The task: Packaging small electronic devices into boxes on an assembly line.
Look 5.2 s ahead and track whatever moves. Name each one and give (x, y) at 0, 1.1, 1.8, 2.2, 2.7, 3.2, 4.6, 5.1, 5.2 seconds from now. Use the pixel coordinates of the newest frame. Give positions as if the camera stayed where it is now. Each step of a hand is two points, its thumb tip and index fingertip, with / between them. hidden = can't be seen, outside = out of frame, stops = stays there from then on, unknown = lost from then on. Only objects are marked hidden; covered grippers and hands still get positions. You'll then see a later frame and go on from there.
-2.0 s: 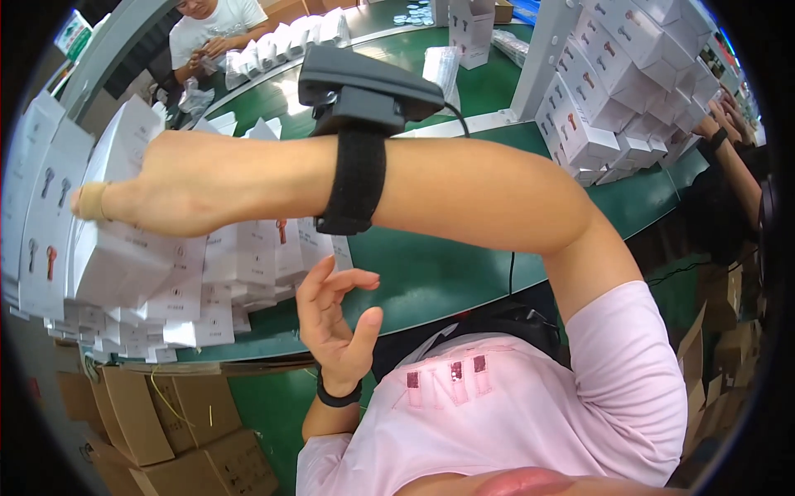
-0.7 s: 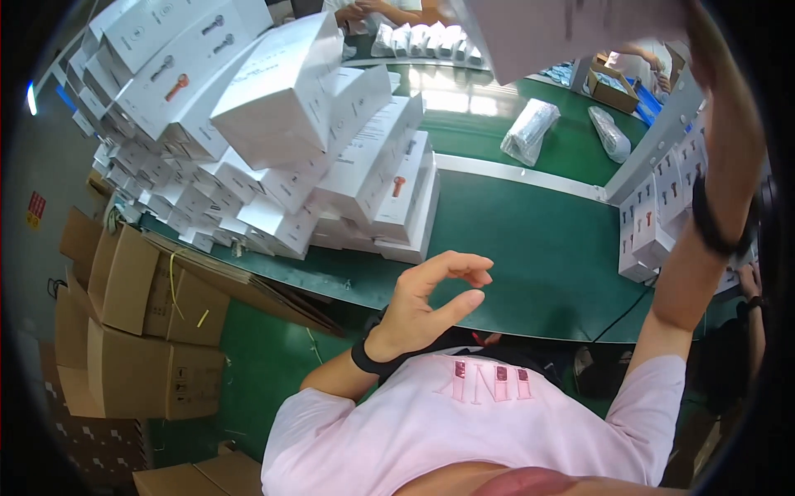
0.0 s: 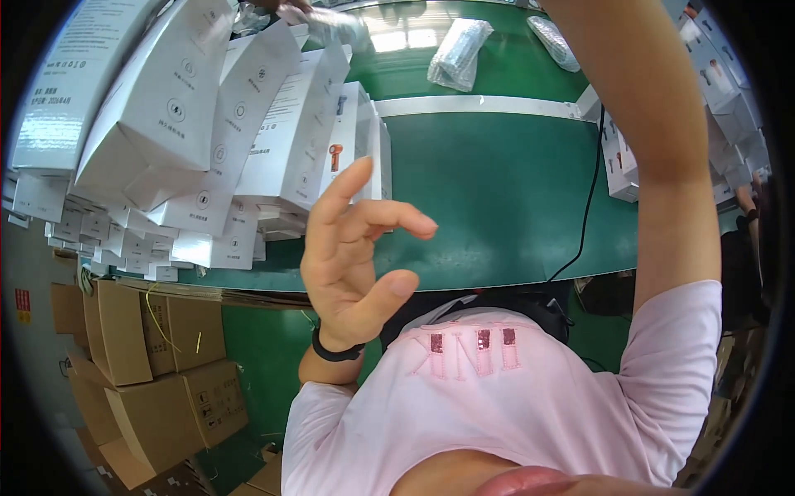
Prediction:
white product box: (599, 42) (599, 42) (599, 42) (599, 42) (599, 42) (599, 42) (556, 112) (591, 123) (602, 119)
bubble-wrapped blue handheld fan: (460, 53) (504, 149) (545, 182) stops
bubble-wrapped blue handheld fan: (553, 43) (553, 43) (480, 14) (492, 129) (492, 187) (459, 188) hidden (500, 190) (500, 190)
left hand: (416, 283)/(357, 159) (457, 224)/(429, 158) (449, 156)/(432, 122) (492, 211)/(449, 148) (417, 263)/(475, 193) (407, 197)/(471, 232) (544, 136)/(546, 55) (610, 109)/(611, 95) (612, 96)/(617, 86)
right hand: outside (503, 149)/(501, 117) (497, 34)/(492, 33) (583, 195)/(634, 61) (532, 196)/(549, 139) (502, 212)/(495, 187) (547, 199)/(574, 189) (560, 173)/(573, 153) (549, 178)/(571, 150)

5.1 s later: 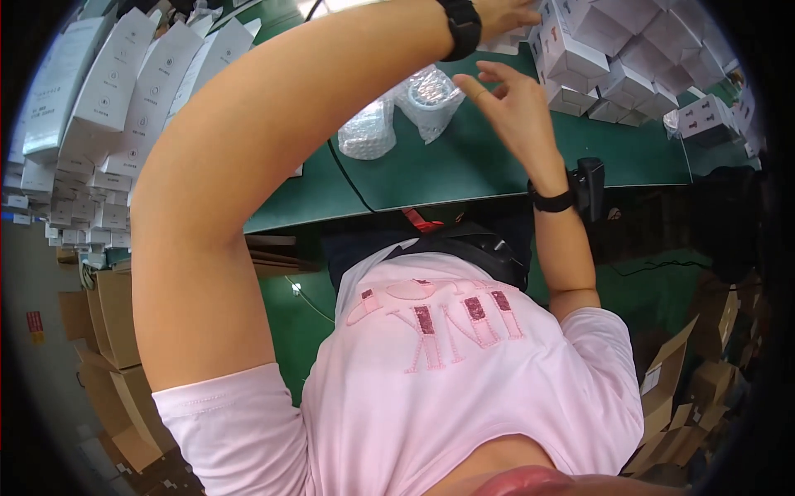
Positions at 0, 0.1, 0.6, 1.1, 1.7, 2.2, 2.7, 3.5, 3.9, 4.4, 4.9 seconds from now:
white product box: (507, 37) (517, 30) (362, 3) (260, 188) (326, 156) (409, 265) (536, 278) (488, 93) (490, 111) (450, 109) (439, 109)
bubble-wrapped blue handheld fan: (429, 97) (429, 97) (429, 97) (429, 96) (503, 47) (552, 84) (561, 86) (542, 61) (529, 47) (437, 90) (429, 94)
small clear accessory bag: hidden hidden (538, 92) (509, 73) hidden hidden hidden hidden hidden hidden (525, 80)
left hand: (507, 10)/outside outside outside (190, 229)/(270, 110) (300, 172)/(342, 98) (346, 156)/(379, 130) (486, 298)/(533, 195) (501, 160)/(434, 51) (450, 102)/(444, 61) (398, 82)/(428, 64) (412, 89)/(408, 60)
right hand: (458, 85)/(481, 66) (438, 89)/(467, 59) (525, 68)/(525, 57) (398, 78)/(398, 68) (507, 75)/outside (582, 120)/outside (616, 84)/outside unknown

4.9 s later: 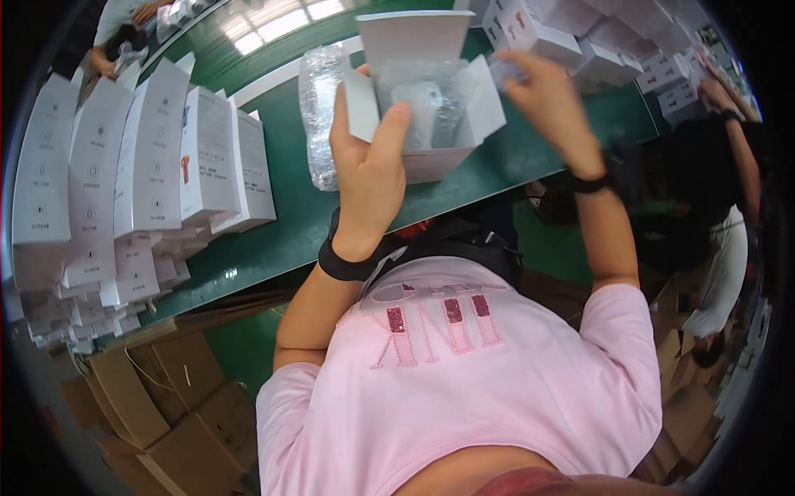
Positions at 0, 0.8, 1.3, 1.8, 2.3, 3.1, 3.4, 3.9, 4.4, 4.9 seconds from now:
white product box: (422, 118) (438, 113) (441, 117) (435, 116) (433, 113) (658, 94) (653, 79) stops
small clear accessory bag: (503, 72) (450, 118) hidden hidden hidden hidden hidden hidden hidden hidden
white product box: hidden hidden hidden hidden hidden outside outside outside outside (450, 18)
left hand: (399, 104)/(385, 69) (427, 121)/(376, 62) (436, 165)/(417, 95) (430, 157)/(379, 80) (427, 162)/(411, 104) (203, 332)/(146, 283) (342, 224)/(328, 184) (274, 242)/(264, 209) (357, 175)/(217, 95) (398, 164)/(296, 102)
right hand: (514, 72)/(511, 53) (502, 135)/(481, 130) (471, 100)/(449, 47) (460, 146)/(425, 119) (454, 172)/(438, 118) (681, 96)/(699, 102) outside outside (460, 43)/(431, 13) (459, 4)/(446, 29)

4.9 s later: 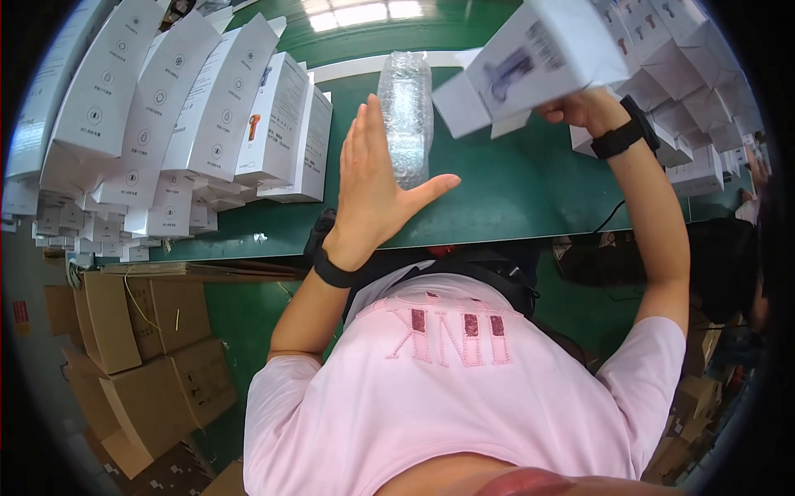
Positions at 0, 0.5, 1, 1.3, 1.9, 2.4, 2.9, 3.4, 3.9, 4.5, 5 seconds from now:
bubble-wrapped blue handheld fan: (406, 118) (413, 129) (420, 140) (437, 101) (439, 115) (506, 104) (642, 184) (617, 179) (387, 139) (357, 167) (359, 200)
white product box: (534, 64) (395, 188) (327, 254) (333, 231) (368, 209) (354, 182) (409, 172) (405, 168) (396, 178) (379, 157) (364, 194)
bubble-wrapped blue handheld fan: hidden (501, 11) (501, 11) (501, 11) (501, 11) (501, 11) (501, 11) (501, 11) (501, 11) (501, 11) (394, 39)
left hand: (451, 185)/(372, 99) (412, 212)/(384, 119) (353, 310)/(358, 283) (372, 292)/(383, 263) (300, 232)/(324, 153) (348, 244)/(340, 184) (419, 233)/(374, 151) (425, 228)/(381, 149) (384, 180)/(372, 118) (358, 187)/(368, 127) (349, 225)/(320, 176)
right hand: (541, 49)/(523, 69) (425, 73)/(433, 65) (406, 120)/(429, 83) (449, 136)/(472, 64) (427, 198)/(481, 79) (512, 140)/(593, 48) (726, 170)/(621, 4) (677, 127)/(609, 38) outside (410, 176)/(373, 101) (440, 49)/(420, 34)

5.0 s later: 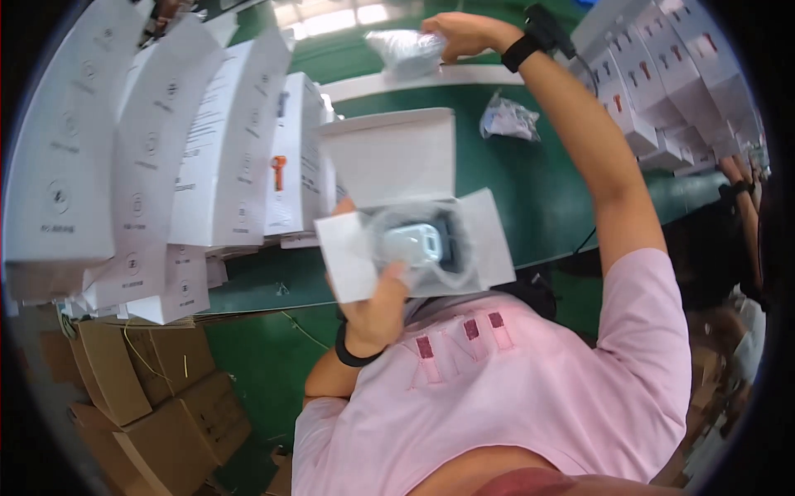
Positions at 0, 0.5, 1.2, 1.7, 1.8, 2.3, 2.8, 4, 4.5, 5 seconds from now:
bubble-wrapped blue handheld fan: (416, 248) (471, 201) (486, 173) (500, 181) (493, 183) hidden hidden hidden hidden hidden
white product box: (410, 236) (460, 187) (501, 182) (498, 184) (497, 187) (500, 190) (505, 191) (475, 190) (715, 218) (697, 172)
small clear accessory bag: (509, 119) (518, 130) (562, 229) (531, 250) (513, 238) (535, 257) (540, 245) hidden hidden hidden
bubble-wrapped blue handheld fan: (407, 52) (394, 118) stops
left hand: (393, 268)/(350, 214) (422, 212)/(400, 153) (490, 208)/(443, 128) (507, 252)/(443, 164) (495, 250)/(456, 173) (496, 249)/(508, 179) (502, 222)/(491, 168) (460, 220)/(460, 162) (569, 318)/(592, 238) unknown
right hand: (451, 61)/(428, 45) (520, 122)/(507, 106) (564, 173)/(565, 147) (584, 240)/(539, 232) (592, 207)/(562, 171) (525, 224)/(514, 118) (536, 247)/(534, 147) (499, 262)/(517, 190) (725, 214)/(738, 226) (707, 178)/(720, 188)

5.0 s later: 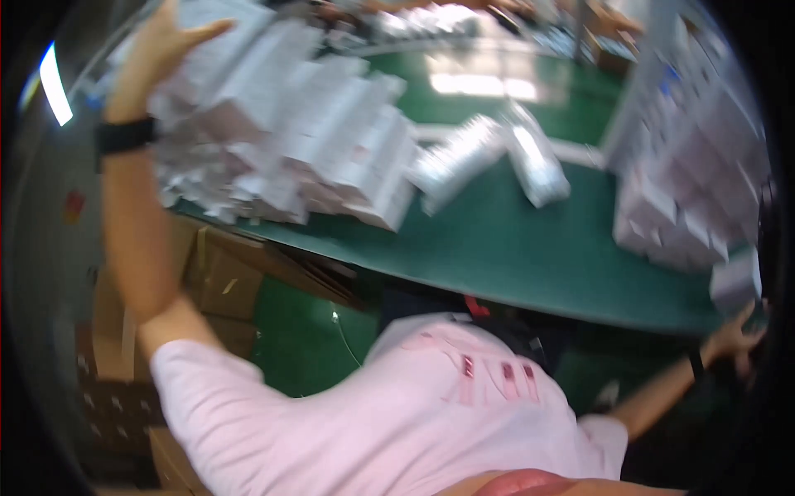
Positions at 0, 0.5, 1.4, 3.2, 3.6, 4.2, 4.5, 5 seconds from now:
bubble-wrapped blue handheld fan: (534, 155) (534, 155) (612, 167) (623, 186) (550, 214) (404, 228) (431, 216) (450, 202)
white product box: (214, 50) (401, 52) (517, 242) (500, 241) (520, 269) (401, 216) (422, 211) (445, 205)
small clear accessory bag: hidden hidden (483, 203) (483, 203) (483, 203) (483, 203) (507, 202) (441, 220)
left hand: (217, 25)/outside (387, 62)/(430, 12) (493, 276)/(504, 207) (553, 202)/(526, 194) (498, 182)/(489, 211) (347, 224)/(366, 209) (412, 217)/(411, 169) (409, 188)/(430, 160)

